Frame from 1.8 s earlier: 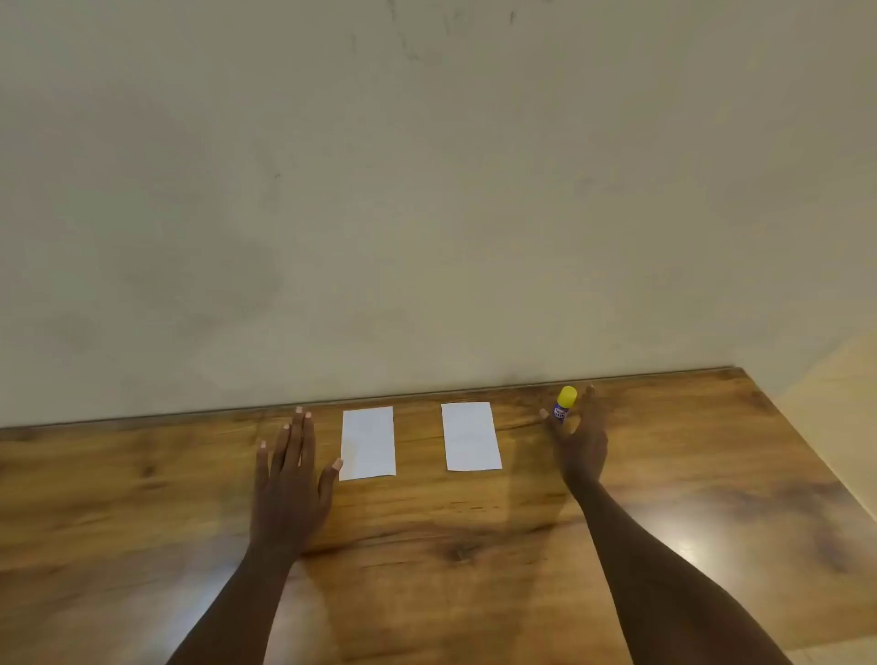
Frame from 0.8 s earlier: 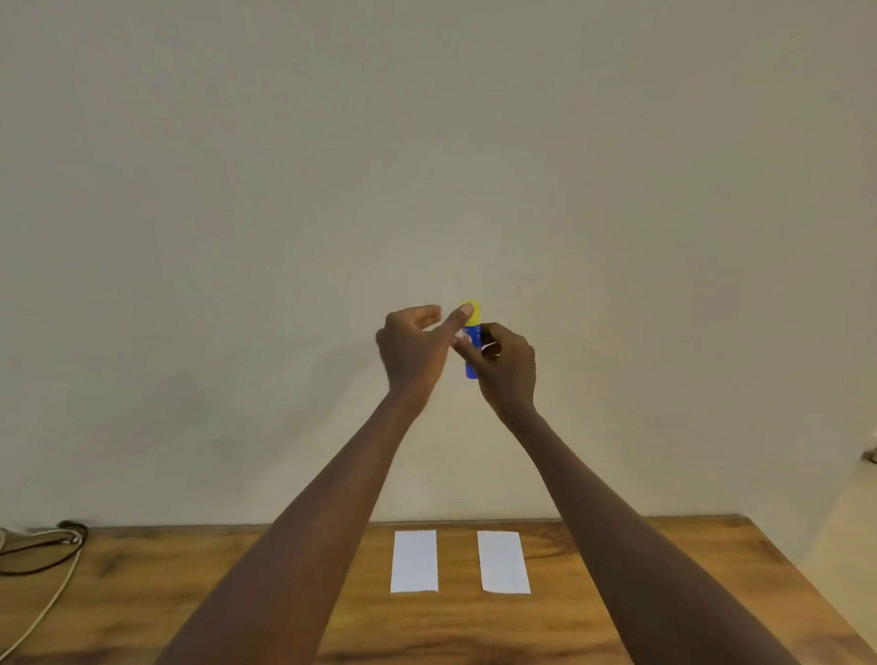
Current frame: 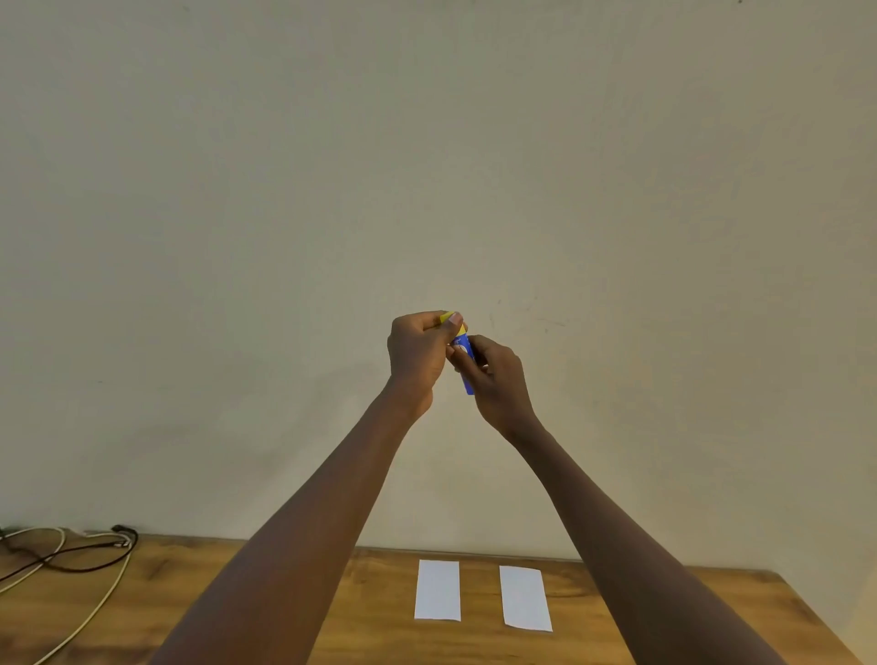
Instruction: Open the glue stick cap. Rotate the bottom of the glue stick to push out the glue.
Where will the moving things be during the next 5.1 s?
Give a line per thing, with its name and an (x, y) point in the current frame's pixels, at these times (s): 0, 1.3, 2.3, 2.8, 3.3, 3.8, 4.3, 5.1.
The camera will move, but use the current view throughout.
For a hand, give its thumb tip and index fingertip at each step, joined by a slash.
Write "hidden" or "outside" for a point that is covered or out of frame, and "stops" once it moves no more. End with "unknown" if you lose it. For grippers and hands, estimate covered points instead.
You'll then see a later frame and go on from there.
blue glue stick: (466, 361) (462, 357) (466, 349) (469, 351) (472, 348) (473, 346) (467, 344) (477, 346)
yellow glue stick cap: (452, 322) (419, 339) (425, 327) (430, 328) (431, 326) (435, 321) (432, 320) (443, 323)
left hand: (452, 314)/(457, 320) (457, 338)/(436, 348) (459, 333)/(440, 342) (465, 332)/(453, 339) (465, 331)/(450, 341) (468, 326)/(453, 337) (466, 324)/(452, 337) (475, 327)/(460, 339)
right hand: (449, 345)/(455, 367) (444, 381)/(463, 369) (480, 359)/(454, 373) (474, 367)/(460, 371) (485, 362)/(459, 373) (472, 366)/(465, 375) (476, 362)/(458, 373) (469, 372)/(466, 375)

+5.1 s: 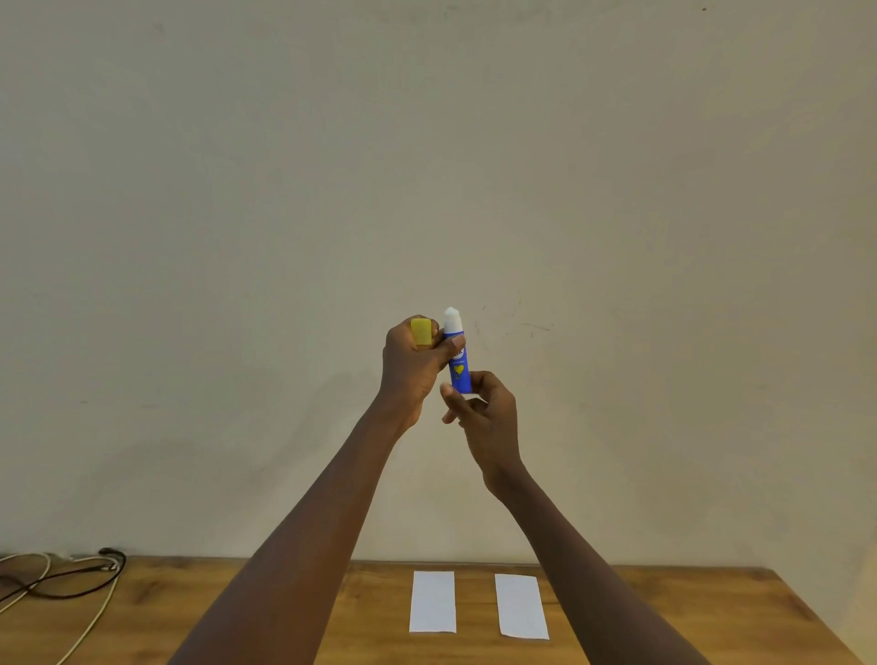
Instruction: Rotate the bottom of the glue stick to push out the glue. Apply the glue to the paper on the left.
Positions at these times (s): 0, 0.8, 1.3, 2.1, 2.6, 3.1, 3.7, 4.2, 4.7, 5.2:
blue glue stick: (458, 354) (457, 351) (455, 353) (457, 353) (457, 401) (448, 517) (438, 587) (459, 638) (462, 621) (437, 621)
yellow glue stick cap: (422, 332) (422, 328) (421, 334) (422, 336) (422, 385) (414, 510) (397, 593) (397, 655) stops
small white paper: (433, 602) (433, 602) (433, 602) (433, 602) (433, 602) (433, 602) (430, 601) outside (449, 663) (448, 659)
left hand: (455, 335)/(440, 348) (453, 334)/(440, 343) (453, 338)/(441, 348) (456, 340)/(446, 348) (459, 394)/(437, 405) (445, 510)/(427, 518) (415, 595)/(404, 591) outside/(395, 635) (430, 661)/(384, 620) (428, 655)/(383, 616)
right hand: (451, 380)/(448, 383) (473, 367)/(445, 379) (470, 369)/(445, 379) (472, 371)/(446, 380) (460, 408)/(452, 410) (449, 523)/(436, 523) (424, 616)/(441, 592) outside/(457, 641) (452, 620)/(458, 614) (420, 633)/(429, 628)

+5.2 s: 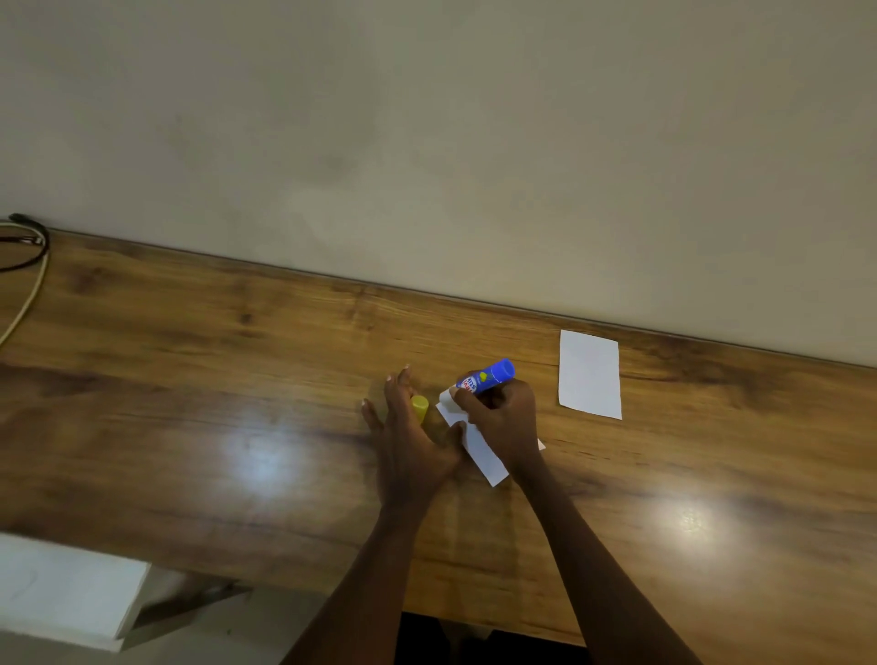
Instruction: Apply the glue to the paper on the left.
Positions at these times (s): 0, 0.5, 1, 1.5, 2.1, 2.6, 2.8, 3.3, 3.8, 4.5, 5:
blue glue stick: (478, 381) (489, 383) (517, 369) (491, 420) (490, 384) (462, 390) (486, 386) (528, 385) (489, 407) (481, 379) (486, 377)
small white paper: (488, 428) (487, 429) (490, 428) (484, 420) (472, 410) (478, 408) (476, 409) (478, 407) (466, 412) (465, 422) (467, 422)
right hand: (453, 391)/(465, 384) (468, 392)/(480, 380) (499, 375)/(509, 363) (464, 437)/(474, 399) (465, 378)/(464, 368) (439, 386)/(443, 388) (468, 382)/(474, 381) (500, 377)/(518, 354) (481, 422)/(461, 396) (466, 369)/(465, 371) (470, 374)/(476, 379)

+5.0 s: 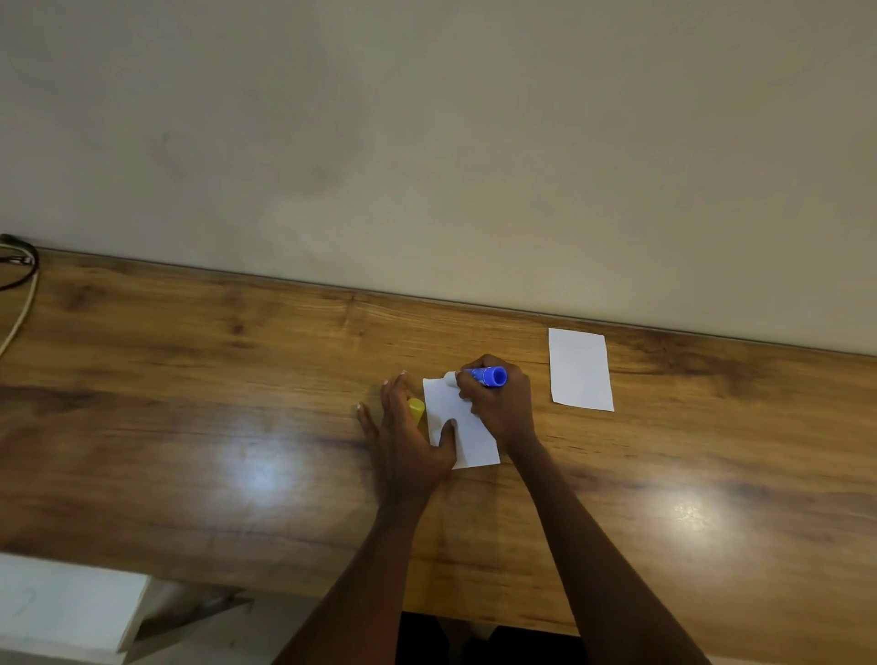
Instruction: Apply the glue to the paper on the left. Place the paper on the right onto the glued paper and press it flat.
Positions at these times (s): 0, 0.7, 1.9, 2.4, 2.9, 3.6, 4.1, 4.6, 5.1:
blue glue stick: (477, 377) (475, 438) (473, 392) (509, 382) (513, 395) (511, 393) (754, 438) (782, 449) (783, 456)
yellow glue stick cap: (415, 410) (415, 409) (419, 408) (421, 409) (422, 411) (402, 405) (673, 429) (707, 453) (703, 454)
small white paper: (460, 422) (458, 420) (480, 409) (477, 409) stops
left hand: (452, 417)/(402, 372) (447, 413)/(402, 374) (452, 416)/(397, 371) (452, 419)/(399, 372) (452, 421)/(403, 374) (416, 401)/(394, 378) (691, 425)/(676, 379) (714, 456)/(704, 407) (720, 467)/(687, 402)
right hand: (461, 374)/(467, 379) (455, 454)/(462, 414) (452, 389)/(453, 390) (489, 378)/(496, 373) (484, 392)/(493, 369) (499, 396)/(501, 368) (721, 442)/(750, 416) (753, 460)/(775, 440) (766, 473)/(798, 422)

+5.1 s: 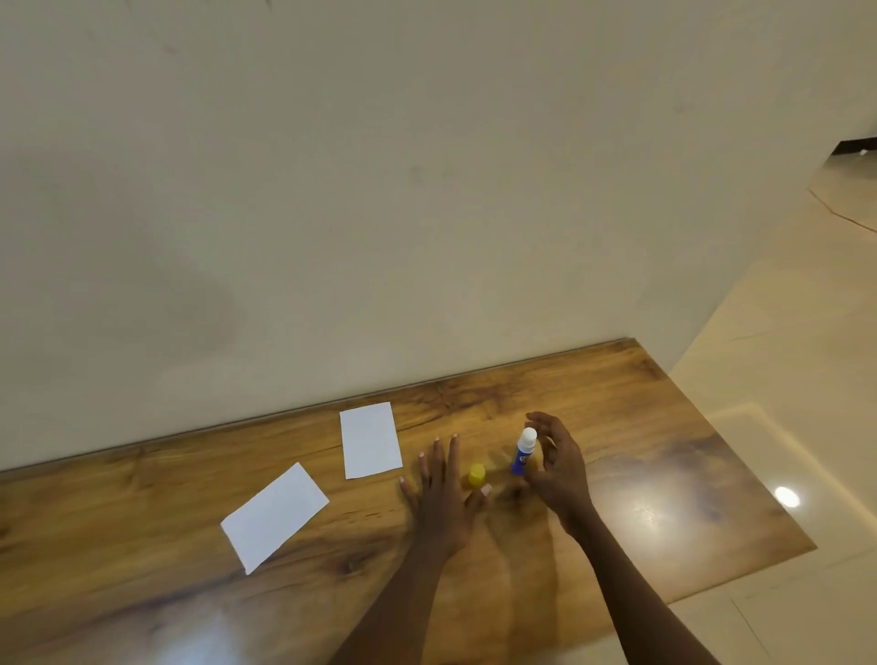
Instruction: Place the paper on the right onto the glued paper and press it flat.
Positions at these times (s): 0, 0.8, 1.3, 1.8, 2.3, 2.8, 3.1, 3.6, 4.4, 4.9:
small white paper: (274, 517) (274, 517) (274, 517) (278, 513) (293, 511) (296, 517) (296, 513) (297, 515) hidden hidden
small white paper: (370, 440) (366, 438) (371, 434) (327, 447) (343, 463) (301, 500) (304, 504) (297, 509) stops
left hand: (488, 480)/(454, 434) (349, 482)/(350, 449) (343, 476)/(342, 444) (262, 556)/(223, 529) (254, 536)/(223, 487) (242, 537)/(223, 510) (248, 536)/(222, 508) (251, 537)/(225, 509) (261, 528)/(252, 501) (258, 529)/(249, 501)
right hand: (519, 471)/(523, 420) (382, 452)/(407, 429) (376, 442)/(392, 436) (343, 441)/(349, 424) (355, 455)/(355, 440) (315, 482)/(316, 469) (318, 486)/(320, 468) (316, 487)/(314, 471) (314, 488)/(291, 456) (343, 493)/(338, 465)

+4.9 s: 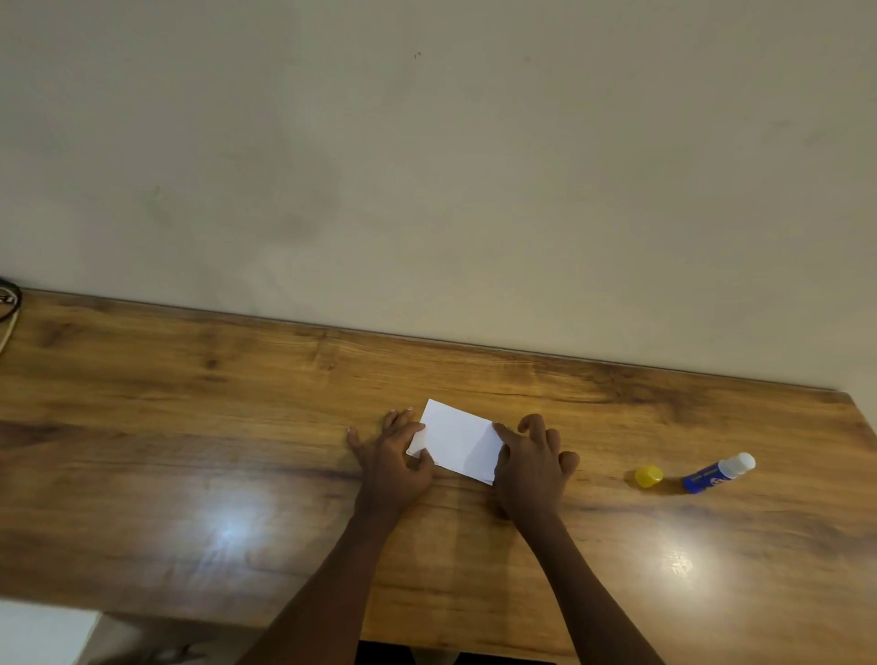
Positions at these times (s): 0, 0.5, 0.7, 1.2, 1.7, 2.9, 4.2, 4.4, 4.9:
small white paper: (459, 441) (457, 447) (457, 445) (456, 449) (456, 453) (452, 459) (466, 427) stops
left hand: (424, 445)/(417, 416) (422, 446)/(419, 417) (422, 446)/(419, 417) (404, 439)/(420, 419) (411, 444)/(418, 417) (418, 443)/(408, 406) (435, 451)/(419, 409) (458, 447)/(433, 401) (659, 497)/(636, 431)
right hand: (508, 443)/(505, 415) (488, 522)/(486, 493) (483, 543)/(476, 504) (446, 464)/(422, 440) (467, 426)/(460, 399) (466, 455)/(491, 421) (521, 429)/(531, 414) (613, 425)/(625, 412) (728, 485)/(784, 453)

